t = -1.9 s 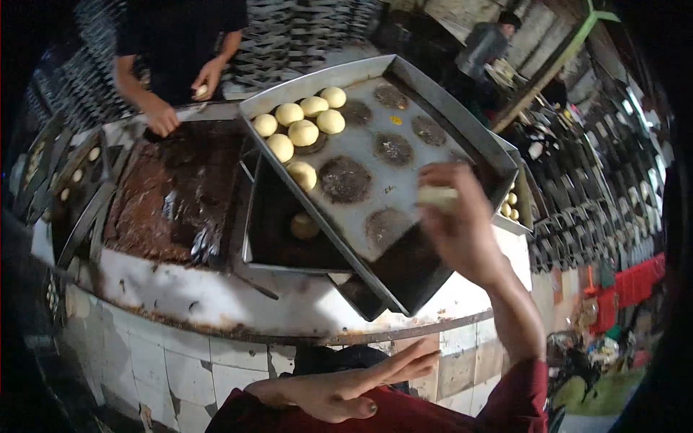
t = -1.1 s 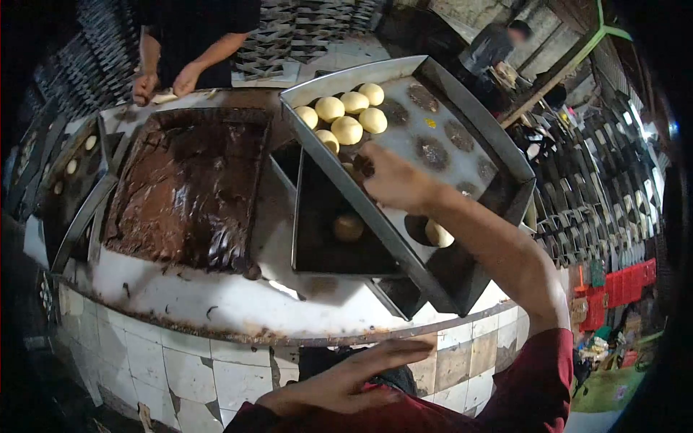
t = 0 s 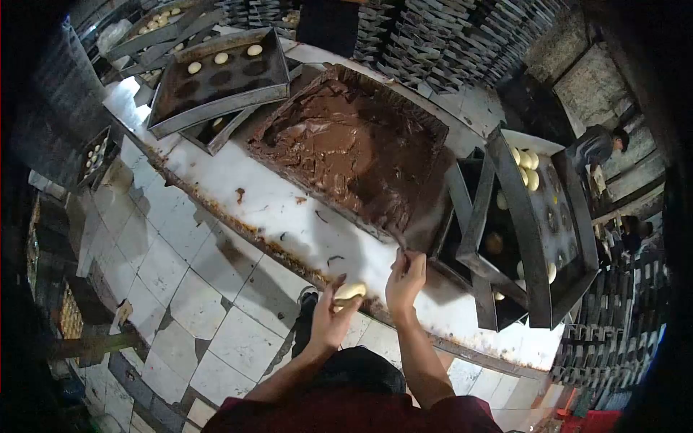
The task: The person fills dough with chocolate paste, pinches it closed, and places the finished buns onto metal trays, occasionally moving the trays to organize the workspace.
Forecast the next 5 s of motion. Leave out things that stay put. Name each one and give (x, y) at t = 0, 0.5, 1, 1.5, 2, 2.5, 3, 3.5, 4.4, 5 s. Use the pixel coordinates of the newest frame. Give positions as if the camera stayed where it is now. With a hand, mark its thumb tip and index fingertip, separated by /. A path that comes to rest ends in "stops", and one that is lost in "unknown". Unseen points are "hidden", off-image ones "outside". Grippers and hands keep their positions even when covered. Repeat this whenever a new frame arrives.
pale dough ball: (349, 292) (310, 247) (346, 214) (393, 323) (374, 340) (407, 349) (483, 384) (461, 346) (502, 363) (537, 350)
metal spoon: (398, 241) (345, 192) (402, 238) (408, 263) stops
left hand: (361, 300)/(352, 278) (300, 236)/(311, 234) (324, 217)/(347, 204) (398, 328)/(383, 290) (379, 357)/(381, 332) (406, 349)/(429, 350) (506, 401)/(511, 386) (487, 363)/(493, 347) (530, 382)/(537, 372) (573, 360)/(574, 342)
right hand: (397, 254)/(402, 252) (355, 194)/(351, 184) (403, 255)/(404, 236) (423, 312)/(410, 312) (394, 353)/(395, 342) (411, 385)/(434, 375) (500, 402)/(514, 395) (482, 363)/(491, 354) (527, 375)/(530, 371) (558, 366)/(568, 359)

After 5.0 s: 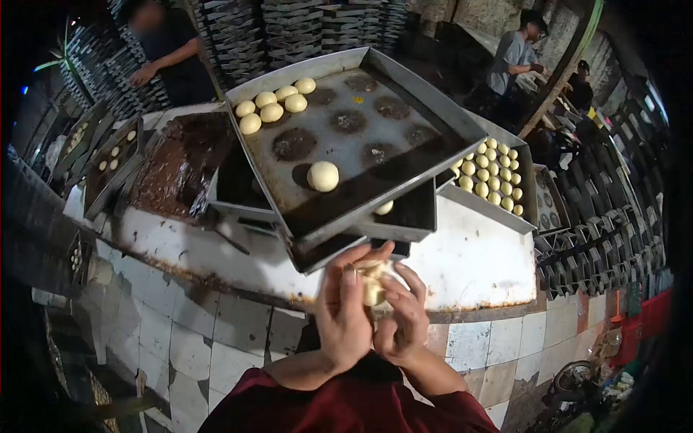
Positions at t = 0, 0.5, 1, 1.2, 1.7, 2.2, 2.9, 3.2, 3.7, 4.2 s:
pale dough ball: (372, 284) (380, 153) stops
pale dough ball: (295, 103) (295, 103) (295, 103) (290, 106) (263, 299) (189, 287) (179, 257) (148, 212) (151, 245) (183, 292)
metal spoon: (227, 238) (227, 238) (227, 238) (227, 238) (227, 238) (225, 234) (194, 210) (175, 225) (217, 234) (222, 241)
left hand: (361, 285)/(373, 251) (299, 241)/(368, 217) (225, 258)/(257, 229) (280, 270)/(292, 231) (240, 296)/(255, 284) (175, 282)/(187, 276) (165, 247)/(177, 244) (136, 208)/(146, 198) (138, 246)/(148, 217) (172, 293)/(178, 274)
right hand: (377, 304)/(390, 285) (387, 118)/(392, 113) (320, 80)/(332, 88) (277, 88)/(288, 89) (252, 356)/(248, 338) (212, 241)/(220, 227) (174, 206)/(178, 203) (164, 222)/(152, 209) (198, 234)/(199, 227) (190, 307)/(181, 295)

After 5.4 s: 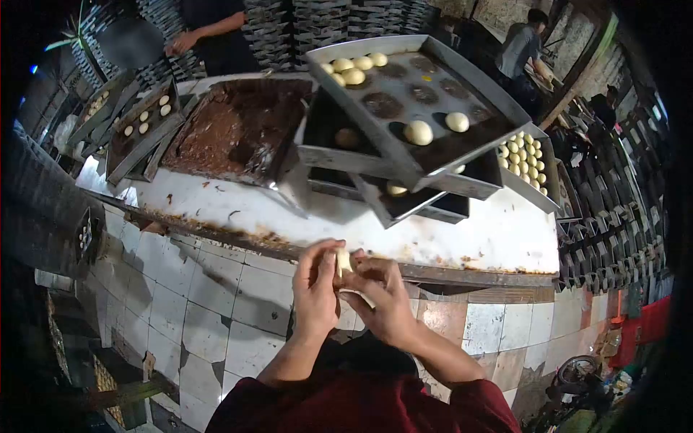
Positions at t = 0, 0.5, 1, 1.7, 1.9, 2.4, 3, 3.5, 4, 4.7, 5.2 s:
pale dough ball: (343, 263) (474, 260) (520, 188) (485, 114) stops
pale dough ball: (353, 76) (353, 76) (353, 76) (353, 76) (353, 76) (390, 35) (266, 261) (223, 202) (203, 166) (258, 223) (261, 242)
metal spoon: (286, 199) (286, 199) (286, 199) (286, 199) (286, 199) (286, 199) (286, 199) (228, 156) (224, 171) (287, 197) (287, 197)
left hand: (335, 259)/(345, 249) (464, 254)/(468, 244) (499, 221)/(502, 212) (340, 175)/(387, 189) (332, 177)/(381, 188) (316, 203)/(353, 189) (246, 261)/(266, 250) (215, 208)/(225, 197) (183, 171)/(199, 164) (259, 225)/(256, 203) (252, 250)/(258, 227)
right hand: (353, 286)/(357, 277) (466, 278)/(478, 269) (506, 193)/(526, 169) (472, 87)/(485, 97) (400, 57)/(414, 66) (384, 65)/(388, 49) (269, 203)/(276, 191) (230, 152)/(229, 148) (231, 176)/(219, 163) (248, 196)/(249, 205) (268, 257)/(261, 240)

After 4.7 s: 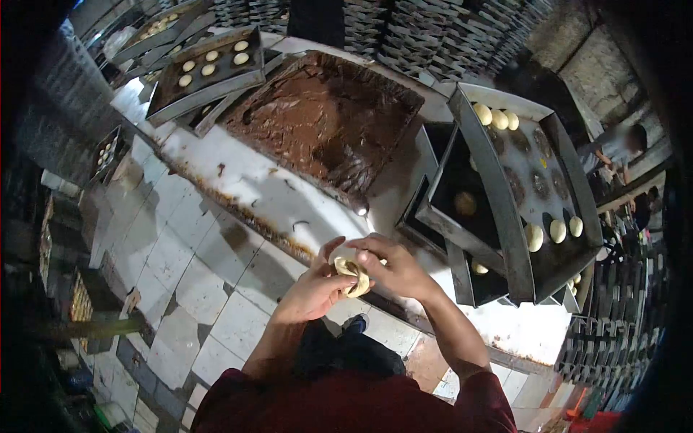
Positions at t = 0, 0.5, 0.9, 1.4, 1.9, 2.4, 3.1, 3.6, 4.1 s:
pale dough ball: (351, 273) (357, 305) (315, 292) (400, 346) (480, 345) (463, 314) (426, 270) (501, 337) (601, 233)
left hand: (353, 277)/(347, 240) (345, 314)/(357, 286) (302, 291)/(314, 275) (399, 342)/(411, 326) (478, 348)/(483, 340) (454, 324)/(465, 306) (425, 267)/(436, 255) (506, 325)/(512, 319) (556, 284)/(562, 292)
right hand: (361, 252)/(350, 253) (366, 330)/(366, 313) (330, 318)/(346, 301) (412, 349)/(424, 343) (480, 362)/(493, 357) (467, 324)/(475, 319) (421, 300)/(428, 289) (505, 350)/(516, 345) (596, 229)/(608, 213)

